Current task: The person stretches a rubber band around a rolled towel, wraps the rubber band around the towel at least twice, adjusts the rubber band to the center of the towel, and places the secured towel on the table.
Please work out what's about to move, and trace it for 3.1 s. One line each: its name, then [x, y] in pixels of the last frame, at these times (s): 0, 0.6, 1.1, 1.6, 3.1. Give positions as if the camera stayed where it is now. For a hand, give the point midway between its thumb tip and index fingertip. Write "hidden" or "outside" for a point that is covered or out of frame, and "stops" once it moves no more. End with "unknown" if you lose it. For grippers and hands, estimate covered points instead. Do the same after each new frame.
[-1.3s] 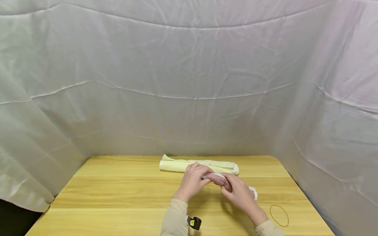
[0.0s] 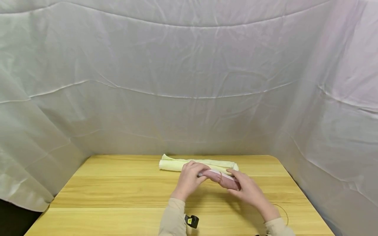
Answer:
pink and white rolled towel: [221, 178] [220, 176] [221, 173] [217, 174] [189, 183]
tan rubber band: [221, 178] [220, 176] [221, 173] [218, 174] [190, 183]
left hand: [211, 173] [209, 173] [206, 172] [200, 172] [169, 180]
right hand: [228, 180] [238, 177] [242, 173] [239, 173] [211, 185]

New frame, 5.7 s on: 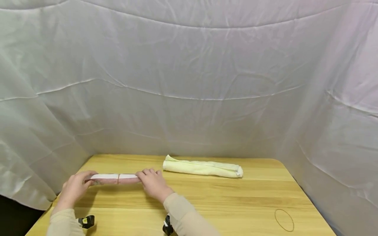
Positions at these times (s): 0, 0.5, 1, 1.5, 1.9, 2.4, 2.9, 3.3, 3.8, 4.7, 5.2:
pink and white rolled towel: [118, 179] [116, 186] stops
tan rubber band: [119, 179] [117, 186] stops
left hand: [97, 177] [96, 183] [96, 185] [96, 179] [103, 171] [122, 168] [142, 169] [159, 175] [174, 183] [199, 185] [209, 181]
right hand: [140, 178] [139, 183] [138, 185] [142, 186] [148, 189] [161, 196] [184, 197] [201, 196] [219, 195] [257, 199] [275, 199]

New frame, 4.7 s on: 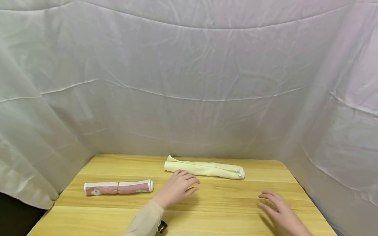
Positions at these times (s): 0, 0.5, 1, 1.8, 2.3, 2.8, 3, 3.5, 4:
pale yellow rolled towel: [204, 168] [204, 168] [204, 168] [204, 168] [205, 168] [205, 170] [205, 172] [207, 177] [209, 180]
tan rubber band: [287, 222] [287, 222] [287, 222] [285, 223] [285, 223] [287, 222] [288, 221] [289, 216] [290, 209]
left hand: [200, 186] [211, 182] [218, 177] [223, 170] [221, 171] [224, 174] [224, 174] [225, 176] [227, 176]
right hand: [259, 200] [277, 201] [286, 206] [283, 217] [284, 217] [285, 212] [287, 209] [291, 200] [291, 200]

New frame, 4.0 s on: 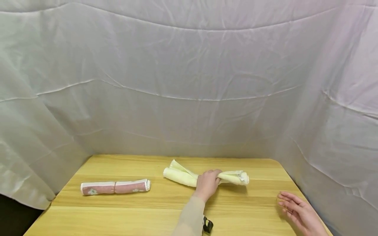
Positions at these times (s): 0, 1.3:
tan rubber band: [283, 205] [258, 177]
left hand: [223, 175] [214, 165]
right hand: [285, 197] [260, 167]

